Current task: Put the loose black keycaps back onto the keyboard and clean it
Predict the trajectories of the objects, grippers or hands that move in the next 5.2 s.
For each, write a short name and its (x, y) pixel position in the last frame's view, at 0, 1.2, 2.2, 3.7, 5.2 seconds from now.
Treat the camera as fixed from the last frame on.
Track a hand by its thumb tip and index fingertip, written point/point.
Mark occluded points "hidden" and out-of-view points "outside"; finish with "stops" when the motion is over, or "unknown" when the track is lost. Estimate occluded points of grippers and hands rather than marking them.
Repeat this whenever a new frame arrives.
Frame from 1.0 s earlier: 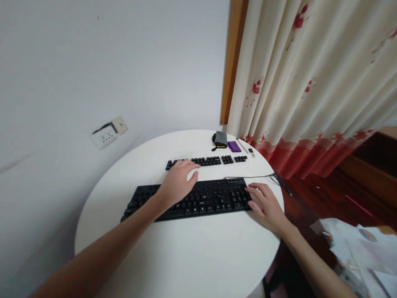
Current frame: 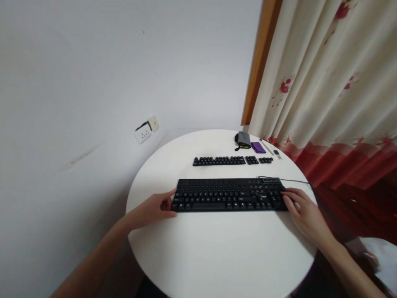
black keyboard: (231, 195) (254, 186) stops
black keycap: (195, 165) (195, 165) (194, 165) (204, 184) (201, 186)
black keycap: (198, 164) (198, 164) (199, 165) (210, 180) (209, 184)
left hand: (176, 213)/(181, 194) (194, 160)/(196, 159) (195, 166)/(195, 165) (204, 186)/(205, 186) (204, 186)/(206, 173)
right hand: (284, 198)/(280, 195) (222, 147)/(218, 145) (203, 168)/(200, 166) (214, 180)/(212, 181) (212, 185)/(210, 189)

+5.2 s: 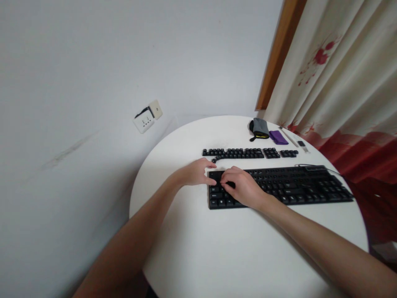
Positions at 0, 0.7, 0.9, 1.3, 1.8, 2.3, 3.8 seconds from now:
left hand: (215, 184)/(217, 168) (215, 185)/(217, 175) (215, 185)/(217, 175) (216, 182)/(216, 175) (217, 182)/(216, 175) (215, 164)/(211, 159) (217, 168)/(219, 161)
right hand: (225, 184)/(222, 188) (226, 186)/(223, 190) (225, 186)/(223, 190) (227, 183)/(223, 187) (226, 183)/(223, 187) (231, 172)/(227, 176) (225, 160)/(222, 158)

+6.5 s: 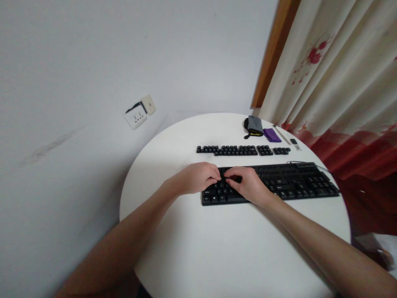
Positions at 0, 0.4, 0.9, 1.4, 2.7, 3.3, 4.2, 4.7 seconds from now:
black keycap: (216, 154) (216, 154) (216, 154) (216, 154) (216, 154) (216, 154) (221, 155) (228, 165)
black keycap: (220, 153) (220, 153) (220, 153) (220, 153) (220, 153) (220, 153) (220, 153) (234, 165)
left hand: (216, 180)/(221, 186) (217, 180)/(222, 185) (217, 181)/(220, 187) (218, 182)/(213, 189) (214, 179)/(218, 181) (212, 158)/(217, 157) (223, 158)/(223, 154) (228, 169)/(231, 164)
right hand: (228, 180)/(223, 179) (227, 180)/(223, 183) (230, 182)/(223, 183) (230, 183)/(224, 185) (235, 179)/(224, 180) (239, 173)/(231, 174) (238, 173)/(230, 175) (239, 169)/(232, 170)

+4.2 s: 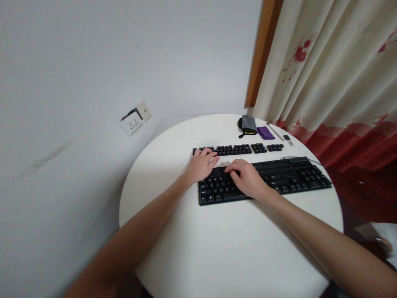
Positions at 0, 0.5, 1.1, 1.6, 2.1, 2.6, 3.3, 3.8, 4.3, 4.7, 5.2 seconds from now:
black keycap: (216, 156) (222, 165) (221, 162) (221, 164) (218, 163) (218, 165) (219, 162) (223, 165) (227, 177) stops
black keycap: (220, 154) (229, 164) (228, 161) (225, 157) (224, 158) (230, 160) (233, 160) (235, 159) (234, 164) (233, 166) (230, 176)
left hand: (218, 158)/(218, 154) (223, 169)/(226, 164) (223, 164)/(226, 159) (223, 167)/(226, 167) (217, 163)/(223, 163) (219, 168)/(223, 167) (220, 164)/(223, 161) (222, 167)/(227, 160) (226, 179)/(230, 177) (228, 179)/(231, 179) (227, 179)/(229, 181)
right hand: (233, 172)/(225, 174) (234, 168)/(227, 169) (232, 164)/(227, 161) (226, 164)/(222, 163) (224, 165)/(222, 165) (231, 162)/(228, 163) (235, 161)/(233, 157) (235, 160)/(233, 157) (235, 165)/(232, 162) (234, 168)/(229, 166) (233, 179)/(231, 179)

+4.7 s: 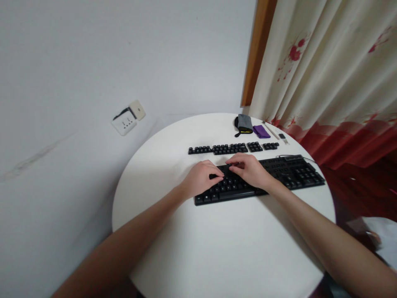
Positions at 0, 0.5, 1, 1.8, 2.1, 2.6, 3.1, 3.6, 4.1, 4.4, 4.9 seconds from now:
black keycap: (228, 166) (226, 175) (226, 176) (226, 176) (227, 177) (227, 177) (227, 177) (226, 178) (226, 178) hidden hidden
left hand: (223, 178)/(227, 178) (223, 179)/(225, 181) (223, 178)/(224, 180) (222, 179)/(224, 181) (216, 177)/(225, 178) (212, 174)/(225, 179) (213, 176)/(225, 181) (211, 167)/(221, 169) (217, 170)/(224, 169) (230, 200)/(230, 167) (220, 203)/(227, 167)
right hand: (230, 167)/(225, 165) (228, 178)/(226, 178) (229, 177)/(227, 179) (232, 176)/(227, 180) (236, 172)/(227, 178) (236, 172)/(227, 178) (235, 172)/(227, 178) (237, 174)/(227, 179) (237, 168)/(229, 174) (243, 159)/(235, 162) (242, 160)/(234, 162)

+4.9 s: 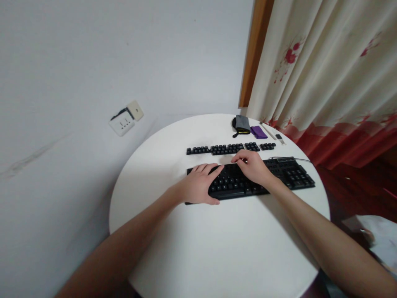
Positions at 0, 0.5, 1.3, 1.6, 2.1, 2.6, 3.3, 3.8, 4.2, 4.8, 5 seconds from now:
black keyboard: (249, 180) (238, 182) stops
black keycap: (213, 153) (213, 153) (214, 153) (214, 154) (213, 157) (212, 175) stops
black keycap: (218, 152) (218, 152) (219, 152) (219, 154) (219, 157) (222, 170) (217, 176) stops
left hand: (218, 203)/(225, 167) (208, 201)/(215, 164) (213, 158)/(215, 152) (213, 158)/(216, 154) (213, 160)/(215, 160) (213, 178)/(214, 179) (214, 179)/(214, 181) (213, 179)/(214, 181) (216, 180)/(215, 183) (214, 172)/(213, 176) (208, 165)/(213, 166)
right hand: (240, 161)/(232, 163) (239, 161)/(231, 164) (224, 160)/(220, 152) (222, 157)/(218, 155) (221, 158)/(219, 160) (223, 171)/(221, 172) (220, 177)/(218, 178) (220, 178)/(219, 181) (220, 179)/(219, 183) (221, 177)/(220, 181) (228, 166)/(222, 167)

